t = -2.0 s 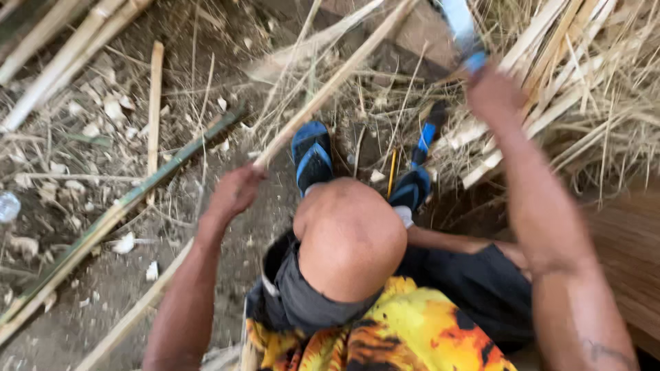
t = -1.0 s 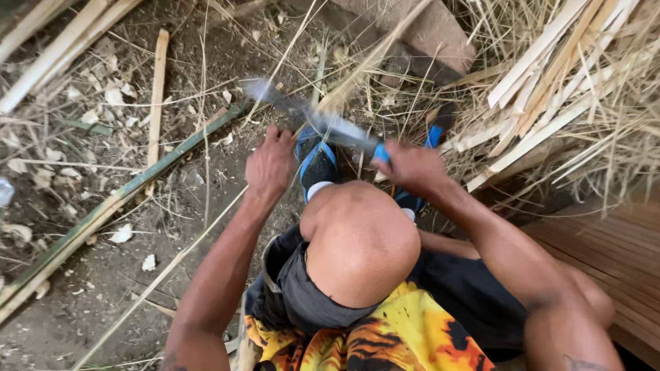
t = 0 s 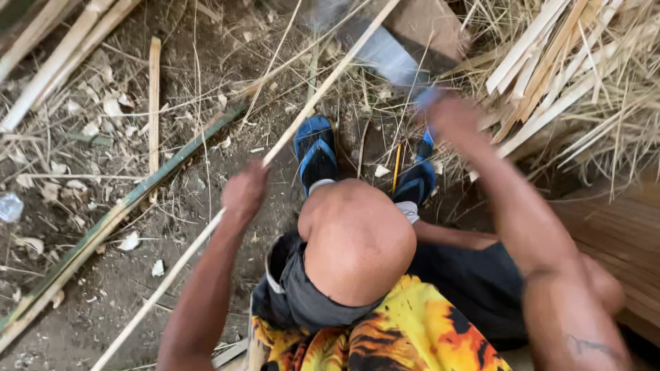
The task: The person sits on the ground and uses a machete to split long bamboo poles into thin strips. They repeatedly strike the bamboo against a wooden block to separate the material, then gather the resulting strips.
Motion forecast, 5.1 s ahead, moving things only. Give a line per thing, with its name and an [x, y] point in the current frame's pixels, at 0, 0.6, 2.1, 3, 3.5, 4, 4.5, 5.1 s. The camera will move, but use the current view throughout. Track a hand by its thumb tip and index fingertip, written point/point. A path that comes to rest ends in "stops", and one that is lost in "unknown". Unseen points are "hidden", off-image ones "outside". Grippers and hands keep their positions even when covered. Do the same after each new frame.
machete with blue handle: [387, 57] [360, 67] [375, 57] [407, 56] [367, 133] [440, 90] [371, 130] [326, 109]
long green-backed bamboo strip: [263, 165] [270, 172] [291, 162] [269, 169] [265, 168] [256, 173] [259, 177] [265, 174]
left hand: [270, 170]/[264, 171] [291, 154]/[288, 157] [323, 107]/[324, 115] [282, 169]/[270, 165] [267, 164]/[267, 173] [258, 175]/[251, 186] [264, 128]/[247, 111] [298, 147]/[299, 151]
right hand: [418, 121]/[434, 115] [391, 129]/[411, 128] [404, 112]/[423, 112] [429, 113]/[444, 117] [412, 140]/[425, 129] [431, 125]/[445, 120] [414, 163]/[428, 155] [369, 147]/[383, 139]

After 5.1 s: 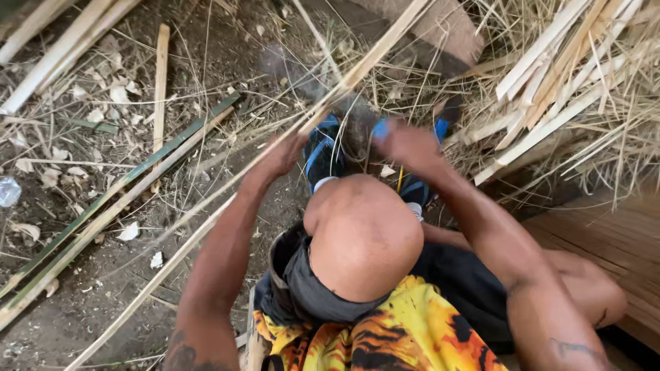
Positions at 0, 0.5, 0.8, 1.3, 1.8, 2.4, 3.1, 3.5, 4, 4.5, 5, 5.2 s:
machete with blue handle: [335, 101] [479, 38] [336, 128] [450, 44] [408, 104] [366, 100] [364, 96] [406, 59] [439, 41] [365, 113] [360, 102] [347, 132]
long green-backed bamboo strip: [270, 165] [270, 170] [278, 164] [274, 161] [277, 163] [282, 156] [290, 161] [285, 165] [283, 164] [282, 157] [290, 159] [291, 157]
left hand: [304, 138]/[305, 143] [272, 176]/[266, 172] [293, 152]/[290, 145] [277, 171]/[270, 160] [302, 146]/[300, 140] [312, 136]/[314, 131] [312, 145]/[310, 150] [293, 157]/[289, 157] [294, 165]/[287, 154] [295, 151]/[290, 142] [313, 137]/[309, 143] [305, 147]/[300, 151]
right hand: [377, 142]/[392, 134] [472, 82]/[486, 90] [383, 153]/[403, 146] [460, 95]/[479, 99] [433, 121]/[448, 121] [425, 126]/[443, 126] [401, 150]/[417, 142] [431, 130]/[449, 122] [452, 102]/[472, 104] [420, 150]/[435, 145] [396, 153]/[414, 148] [407, 146]/[423, 137]

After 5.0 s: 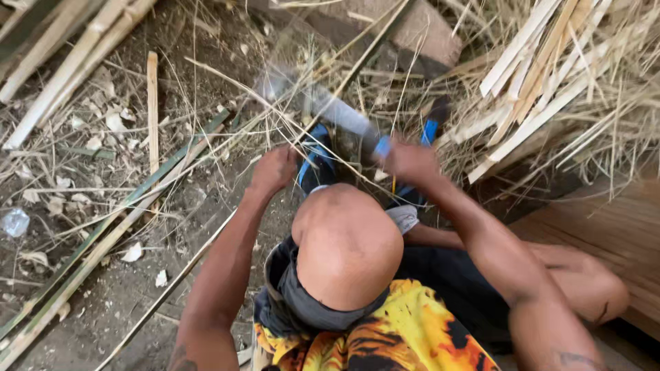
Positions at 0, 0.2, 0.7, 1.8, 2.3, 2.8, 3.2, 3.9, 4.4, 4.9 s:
machete with blue handle: [335, 111] [326, 141] [377, 64] [455, 38] [359, 76] [322, 117] [424, 45] [388, 57] [418, 46] [386, 55]
long green-backed bamboo strip: [273, 173] [274, 170] [267, 165] [272, 183] [274, 169] [273, 173] [264, 173] [265, 189] [259, 186] [263, 175]
left hand: [294, 149]/[291, 155] [286, 159]/[283, 164] [319, 110]/[313, 106] [268, 195]/[261, 185] [315, 144]/[302, 142] [294, 144]/[298, 153] [291, 145]/[289, 145] [289, 154]/[290, 157] [289, 158]/[290, 155] [302, 135]/[296, 142]
right hand: [376, 158]/[394, 151] [386, 150]/[402, 139] [403, 123]/[418, 121] [462, 83]/[476, 86] [399, 142]/[415, 135] [376, 154]/[394, 142] [424, 99]/[441, 102] [409, 114]/[426, 111] [419, 113]/[437, 109] [404, 116]/[425, 106]

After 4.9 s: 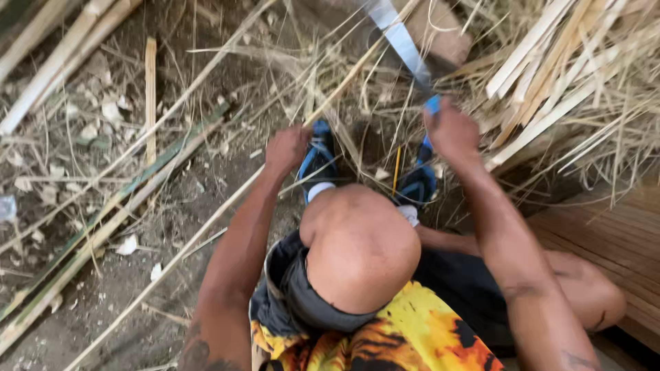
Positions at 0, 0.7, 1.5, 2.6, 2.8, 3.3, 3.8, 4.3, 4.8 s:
machete with blue handle: [404, 49] [385, 59] [422, 44] [437, 44] [337, 124] [503, 54] [479, 35] [427, 41] [485, 48]
long green-backed bamboo strip: [268, 165] [274, 156] [292, 166] [280, 159] [287, 158] [280, 158] [272, 161] [271, 161] [254, 172]
left hand: [311, 126]/[303, 133] [331, 112]/[325, 90] [317, 137]/[315, 129] [305, 145]/[292, 140] [313, 139]/[298, 132] [301, 147]/[291, 139] [297, 136]/[289, 138] [299, 129]/[292, 138] [299, 126]/[295, 132]
right hand: [417, 114]/[439, 105] [413, 124]/[430, 120] [436, 104]/[454, 101] [444, 113]/[457, 107] [401, 148]/[419, 139] [476, 107]/[491, 107] [462, 89]/[478, 85] [435, 103]/[452, 104] [467, 91]/[474, 100]

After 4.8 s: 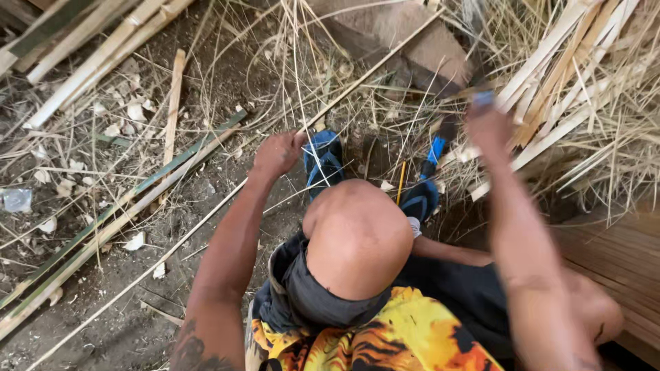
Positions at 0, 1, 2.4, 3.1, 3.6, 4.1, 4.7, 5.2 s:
machete with blue handle: [476, 67] [328, 63] [281, 94] [304, 112] [271, 116] [291, 108] [369, 95] [346, 120]
long green-backed bamboo strip: [258, 172] [101, 278] [78, 242] [78, 242] [76, 251] [58, 222] [122, 209] [122, 209]
short flat bamboo piece: [173, 108] [173, 108] [173, 108] [173, 108] [173, 108] [173, 108] [173, 108] [232, 115]
bunch of thin bamboo shavings: hidden [272, 32] [227, 22] [204, 55] hidden hidden [247, 29] [290, 45]
left hand: [302, 135]/[298, 141] [240, 180]/[236, 175] [260, 95]/[237, 84] [189, 136]/[194, 132] [175, 197]/[162, 228] [193, 150]/[172, 140] [272, 98]/[252, 70] [304, 109]/[296, 95]
right hand: [461, 106]/[468, 115] [364, 122]/[377, 122] [305, 123]/[312, 136] [315, 128]/[325, 137] [300, 141]/[313, 143] [308, 130]/[317, 132] [390, 143]/[386, 151] [368, 158]/[367, 170]

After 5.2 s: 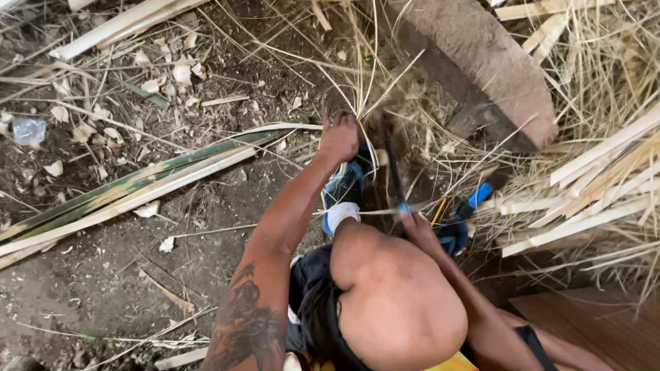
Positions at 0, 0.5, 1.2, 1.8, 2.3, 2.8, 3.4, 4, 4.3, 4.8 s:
machete with blue handle: [394, 165] [408, 134] outside [517, 122] [541, 150] [513, 162] [491, 118] outside outside outside
short flat bamboo piece: [278, 129] [261, 142] [357, 115] [358, 44] outside hidden hidden hidden hidden hidden
bunch of thin bamboo shavings: [361, 77] [344, 41] [518, 109] [425, 113] outside hidden hidden hidden hidden hidden
thick pale split bamboo slat: [124, 23] [124, 23] [124, 23] [124, 23] [124, 23] [124, 23] [124, 23] [124, 23] [124, 23] outside
left hand: [352, 139]/[348, 121] [345, 99]/[340, 89] [475, 121]/[467, 129] [436, 115]/[429, 114] outside outside [399, 78]/[394, 63] [306, 34]/[298, 23] outside outside
right hand: [407, 211]/[401, 221] [433, 188]/[418, 193] [585, 239]/[577, 226] [512, 176]/[505, 191] [520, 185]/[495, 194] [491, 182]/[478, 192] [465, 184]/[472, 183] [403, 84]/[408, 89] [380, 27]/[384, 43] [384, 39]/[385, 57]

